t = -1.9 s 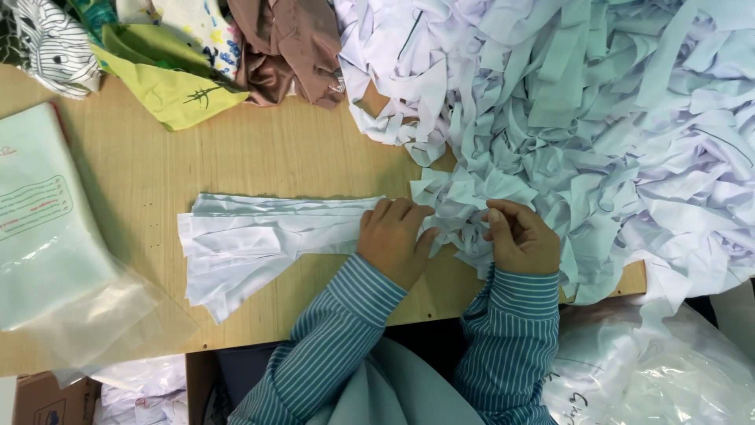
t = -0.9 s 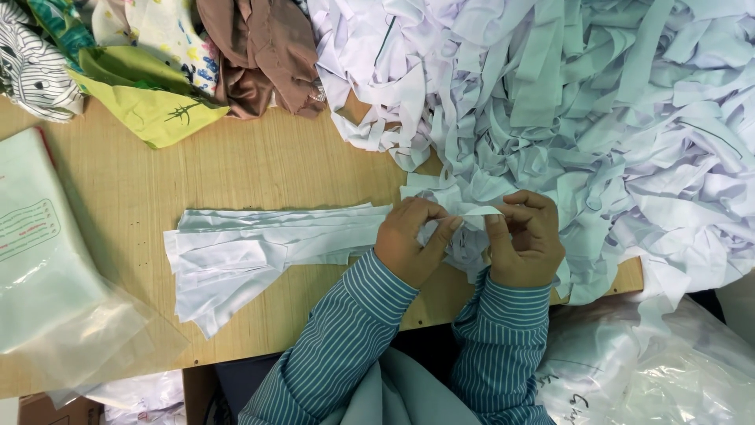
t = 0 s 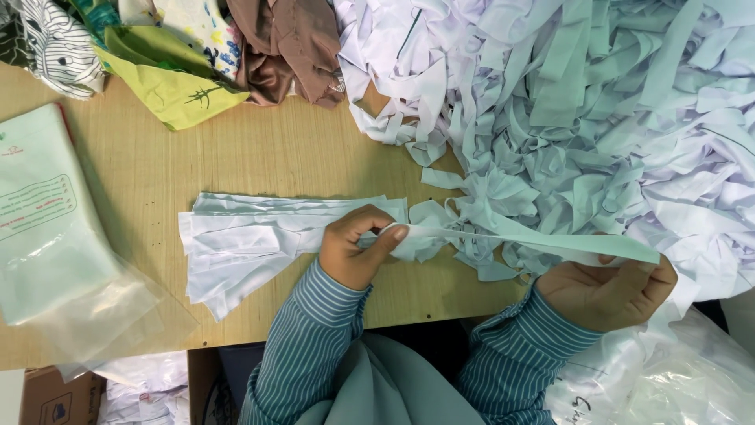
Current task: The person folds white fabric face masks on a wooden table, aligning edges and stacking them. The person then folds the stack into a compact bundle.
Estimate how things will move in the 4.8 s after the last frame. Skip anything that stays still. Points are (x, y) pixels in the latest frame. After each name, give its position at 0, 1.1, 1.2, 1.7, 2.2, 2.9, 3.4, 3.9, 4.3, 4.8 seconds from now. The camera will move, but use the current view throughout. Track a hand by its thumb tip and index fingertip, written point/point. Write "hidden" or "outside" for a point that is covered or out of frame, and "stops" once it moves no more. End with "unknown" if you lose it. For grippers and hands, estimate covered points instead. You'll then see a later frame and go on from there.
long white fabric strip: (525, 238) (494, 240) (501, 245) (490, 236) (384, 242) (346, 241) (298, 224) (318, 225) (309, 225) (315, 229)
left hand: (403, 227)/(398, 239) (416, 269)/(415, 264) (424, 265)/(421, 261) (422, 254)/(431, 264) (369, 255)/(373, 263) (286, 254)/(291, 258) (196, 218)/(183, 221) (213, 217)/(197, 214) (373, 249)/(363, 228) (421, 263)/(400, 217)
right hand: (647, 253)/(634, 262) (572, 231)/(574, 225) (580, 234)/(574, 224) (568, 229)/(574, 243) (403, 233)/(415, 193) (419, 213)/(418, 237) (401, 217)/(404, 214) (419, 200)/(425, 198) (419, 202)/(421, 199) (426, 206)/(431, 203)

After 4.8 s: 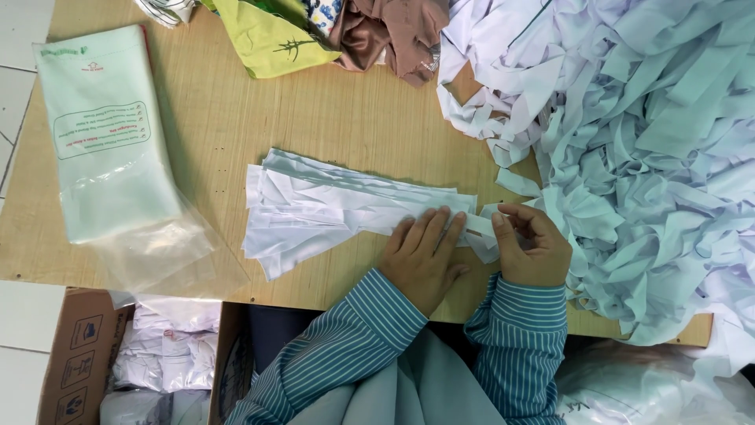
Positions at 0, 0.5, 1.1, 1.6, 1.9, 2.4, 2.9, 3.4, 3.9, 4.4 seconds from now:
left hand: (472, 267)/(462, 216) (474, 266)/(465, 218) (468, 262)/(460, 221) (468, 263)/(464, 223) (470, 263)/(464, 222) (470, 262)/(464, 220) (469, 264)/(465, 219) (471, 263)/(463, 222) (466, 259)/(462, 223) (463, 231)/(463, 232)
right hand: (496, 211)/(501, 209) (486, 221)/(493, 213) (482, 216)/(486, 209) (489, 217)/(496, 207) (490, 215)/(496, 206) (489, 215)/(498, 204) (500, 217)/(506, 206) (492, 214)/(495, 205) (488, 211)/(486, 196) (488, 209)/(486, 189)

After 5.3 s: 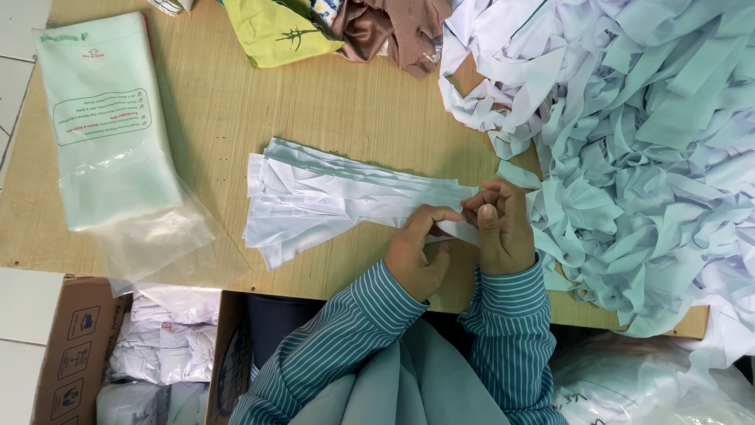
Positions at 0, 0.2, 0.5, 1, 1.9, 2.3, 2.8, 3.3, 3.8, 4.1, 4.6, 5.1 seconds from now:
long white fabric strip: (377, 204) (378, 204) (408, 217) (340, 204) (341, 207) (326, 201) (321, 194) (318, 200) (342, 204) (354, 209) (360, 207) (361, 202)
left hand: (448, 236)/(456, 219) (440, 227)/(451, 214) (380, 205)/(391, 206) (196, 201)/(210, 196) (218, 196)/(209, 190) (243, 198)/(230, 188) (263, 195)/(254, 193) (250, 187)/(251, 183) (254, 194)/(256, 185) (254, 197)/(260, 192) (253, 198)/(262, 193) (263, 194)/(255, 185)
right hand: (490, 206)/(486, 186) (488, 206)/(484, 186) (490, 207)/(485, 186) (489, 206)/(486, 187) (465, 216)/(471, 197) (322, 256)/(321, 222) (262, 234)/(260, 234) (368, 209)/(377, 208) (429, 207)/(438, 196) (445, 210)/(455, 194) (462, 207)/(469, 192) (470, 202)/(475, 191)

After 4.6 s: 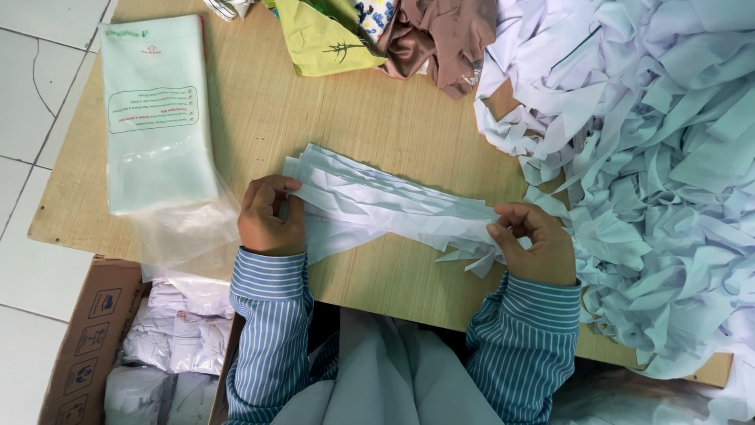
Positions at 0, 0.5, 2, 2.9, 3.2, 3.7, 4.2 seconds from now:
long white fabric strip: (392, 214) (392, 209) (406, 223) (381, 219) stops
long white fabric strip: hidden hidden (650, 124) (650, 124) (650, 124) (705, 136) (709, 168)
left hand: (287, 196)/(297, 191) (297, 193)/(291, 183) (397, 246)/(390, 217) (466, 245)/(466, 225) (535, 233)/(540, 221) (703, 194)/(665, 181) (699, 243)/(672, 254)
right hand: (491, 224)/(499, 210) (497, 219)/(504, 209) (445, 265)/(458, 234) (472, 258)/(470, 235) (566, 254)/(562, 241) (632, 279)/(653, 269) (658, 286)/(678, 271)

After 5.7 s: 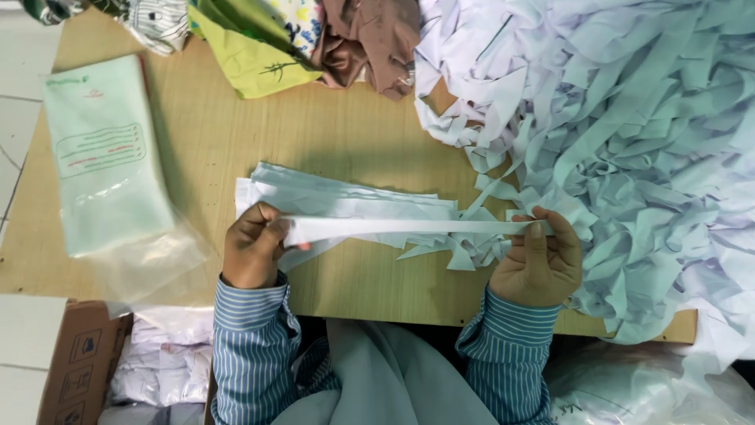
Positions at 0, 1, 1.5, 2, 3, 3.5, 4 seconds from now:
long white fabric strip: (407, 227) (411, 227) (439, 225) (495, 192) (339, 215) (342, 225) (344, 228)
left hand: (288, 221)/(288, 227) (341, 214)/(342, 210) (432, 253)/(437, 235) (506, 220)/(476, 202) (222, 193)/(244, 193) (225, 195)/(249, 197) (225, 197)/(248, 199)
right hand: (538, 226)/(552, 217) (482, 220)/(494, 210) (468, 227)/(471, 211) (425, 241)/(435, 222) (465, 236)/(477, 221) (446, 232)/(436, 225) (453, 227)/(449, 230)

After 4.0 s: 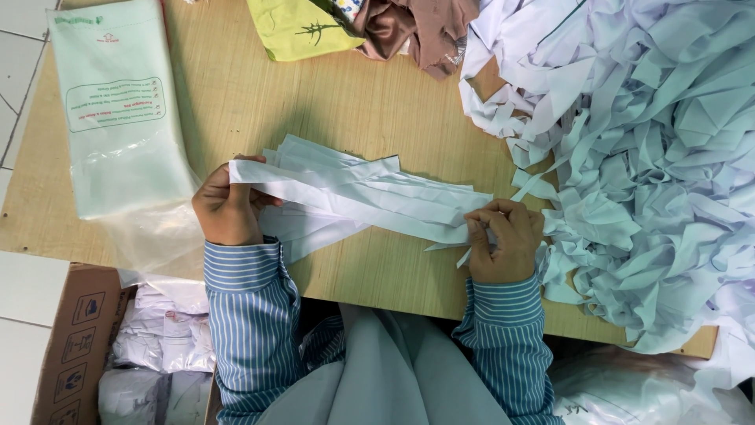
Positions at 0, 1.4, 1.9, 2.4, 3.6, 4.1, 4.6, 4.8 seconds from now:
long white fabric strip: (356, 204) (328, 204) (316, 188) (367, 179) (382, 215) (433, 218) stops
left hand: (235, 160)/(259, 164) (247, 156)/(261, 155) (258, 157)/(270, 155) (285, 158)/(275, 144) (359, 231)/(339, 188) (388, 224)/(379, 192) (510, 250)/(511, 237) (515, 246)/(514, 241)
right hand: (474, 213)/(469, 216) (426, 193)/(429, 185) (396, 159)/(400, 156) (494, 165)/(504, 161) (428, 246)/(440, 206) (466, 249)/(468, 223) (568, 256)/(566, 245) (562, 255)/(564, 244)

